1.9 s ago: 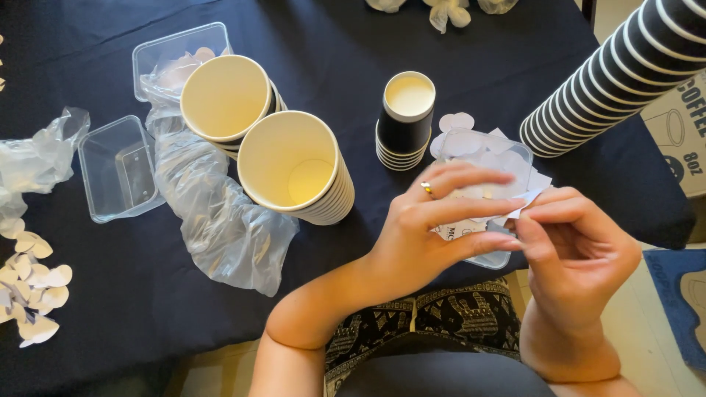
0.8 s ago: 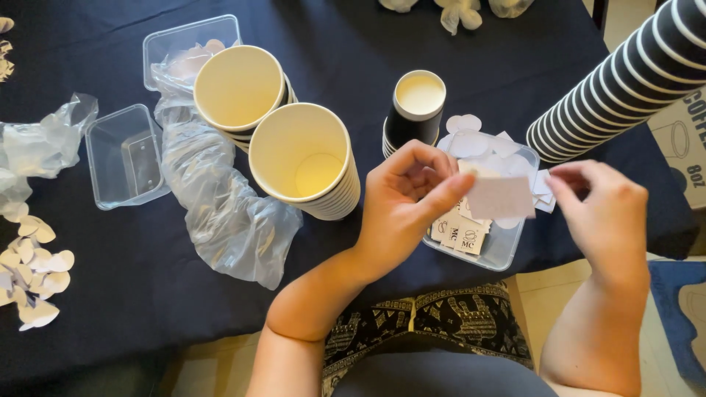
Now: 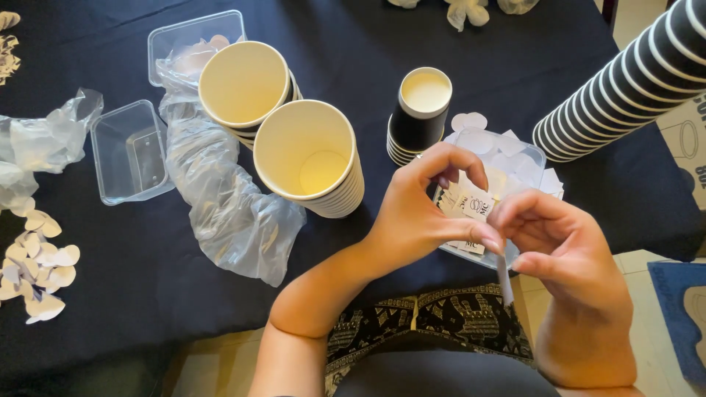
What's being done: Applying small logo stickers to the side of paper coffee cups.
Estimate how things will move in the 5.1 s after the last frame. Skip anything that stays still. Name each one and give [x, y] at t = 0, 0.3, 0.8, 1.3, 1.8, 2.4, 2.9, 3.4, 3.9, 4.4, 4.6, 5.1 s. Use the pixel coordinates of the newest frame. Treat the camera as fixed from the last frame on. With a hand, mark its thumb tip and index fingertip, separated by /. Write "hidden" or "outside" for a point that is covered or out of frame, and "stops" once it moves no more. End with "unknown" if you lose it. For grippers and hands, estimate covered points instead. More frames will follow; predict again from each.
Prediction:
black paper coffee cup: [421, 109] [421, 109] [421, 109] [424, 113] [584, 81] [470, 179] [489, 185] [496, 192] [500, 194] [509, 197] [508, 195] [502, 191]
white MC logo sticker: [504, 278] [517, 251] [422, 20] [412, 31] [504, 118] [680, 284] [552, 218] [516, 220] [515, 223] [525, 221] [523, 221] [510, 221]
left hand: [502, 243]/[477, 190] [501, 207]/[466, 162] [445, 135]/[391, 96] [439, 142]/[390, 97] [455, 160]/[407, 125] [466, 178]/[477, 150] [477, 196]/[454, 109] [463, 213]/[459, 110] [479, 223]/[463, 112] [500, 211]/[465, 117] [499, 212]/[462, 114] [495, 216]/[469, 115]
right hand: [515, 264]/[502, 225] [524, 245]/[519, 244] [393, 130]/[438, 41] [403, 130]/[439, 41] [596, 144]/outside [536, 292]/[606, 238] [565, 236]/[563, 233] [532, 237]/[539, 246] [528, 241]/[540, 248] [520, 210]/[543, 231] [549, 216]/[528, 207] [504, 251]/[540, 227]

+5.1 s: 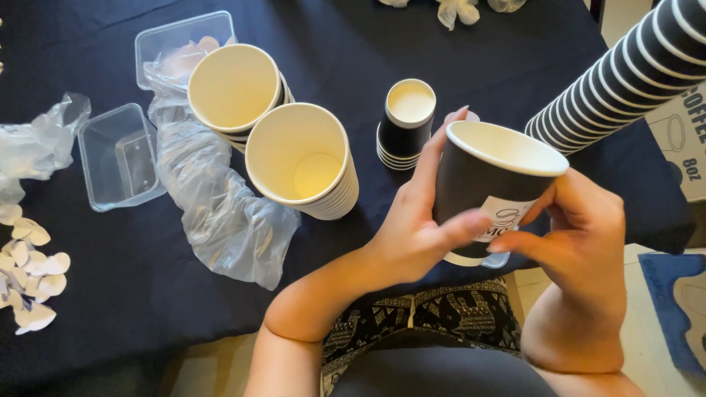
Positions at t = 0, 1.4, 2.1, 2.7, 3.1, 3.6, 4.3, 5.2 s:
black paper coffee cup: [494, 190] [249, 136] [295, 149] stops
white MC logo sticker: [503, 219] [324, 141] hidden hidden hidden hidden hidden hidden
white MC logo sticker: hidden [466, 203] [495, 202] [495, 202] [483, 195] [485, 199] [487, 202] [506, 204]
left hand: [487, 217]/[460, 114] [332, 164]/[115, 120] [327, 159]/[111, 143] [490, 216]/[506, 199] [495, 227]/[493, 191] [496, 237]/[494, 193] [498, 238]/[498, 194] [497, 212]/[500, 209]
right hand: [497, 249]/[533, 224] [473, 214]/[458, 213] [509, 199]/[522, 185] [523, 221]/[525, 204] [506, 228]/[507, 219] [511, 230]/[510, 228] [510, 235]/[512, 232] [510, 227]/[510, 227]

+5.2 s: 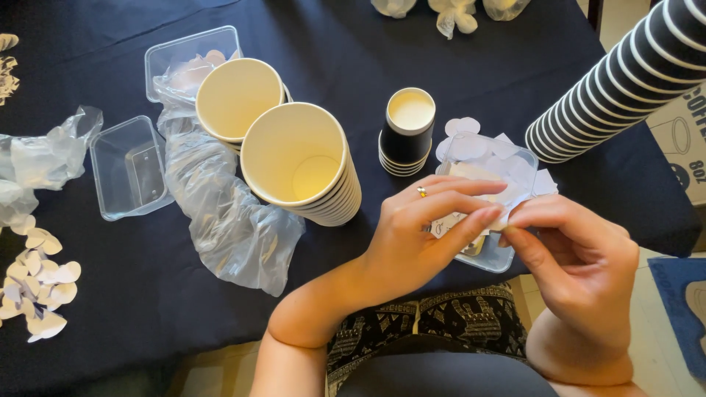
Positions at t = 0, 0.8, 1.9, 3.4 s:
black paper coffee cup: [408, 125] [408, 125] [408, 125] [495, 63]
white MC logo sticker: [502, 206] [459, 203] [563, 221] outside
white sticker backing paper: [514, 202] [563, 135] hidden hidden
left hand: [492, 215]/[495, 211] [423, 172]/[458, 172] [480, 177]/[473, 169] [443, 141]/[375, 95]
right hand: [507, 230]/[507, 230] [581, 155]/[582, 160] [572, 218]/[570, 213] [516, 60]/outside

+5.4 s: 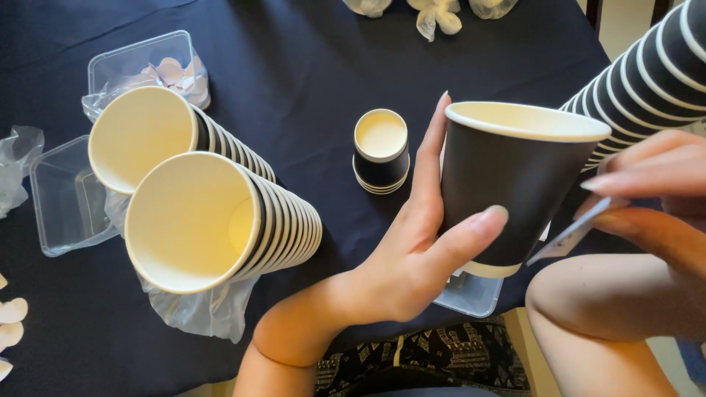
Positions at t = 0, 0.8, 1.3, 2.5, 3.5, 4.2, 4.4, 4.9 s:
black paper coffee cup: [512, 185] [512, 179] [513, 176] [385, 304] [107, 208] [184, 217] stops
white MC logo sticker: [570, 232] [534, 223] [537, 213] hidden [232, 212] hidden hidden hidden
white MC logo sticker: hidden hidden hidden hidden [436, 220] [445, 223] [456, 165] [467, 170]
left hand: [492, 214]/[442, 101] [506, 228]/[454, 104] [516, 218]/[451, 106] [488, 366]/[314, 216] [250, 196]/[5, 303] [456, 306]/[370, 259] [490, 247]/[496, 202] [468, 211]/[456, 203]
right hand: [611, 217]/[598, 180] [556, 224]/[569, 203] [549, 220]/[612, 180] [620, 212]/[594, 186] [438, 222]/[432, 207] [459, 217]/[454, 219] [496, 173]/[486, 165] [507, 203]/[513, 187]

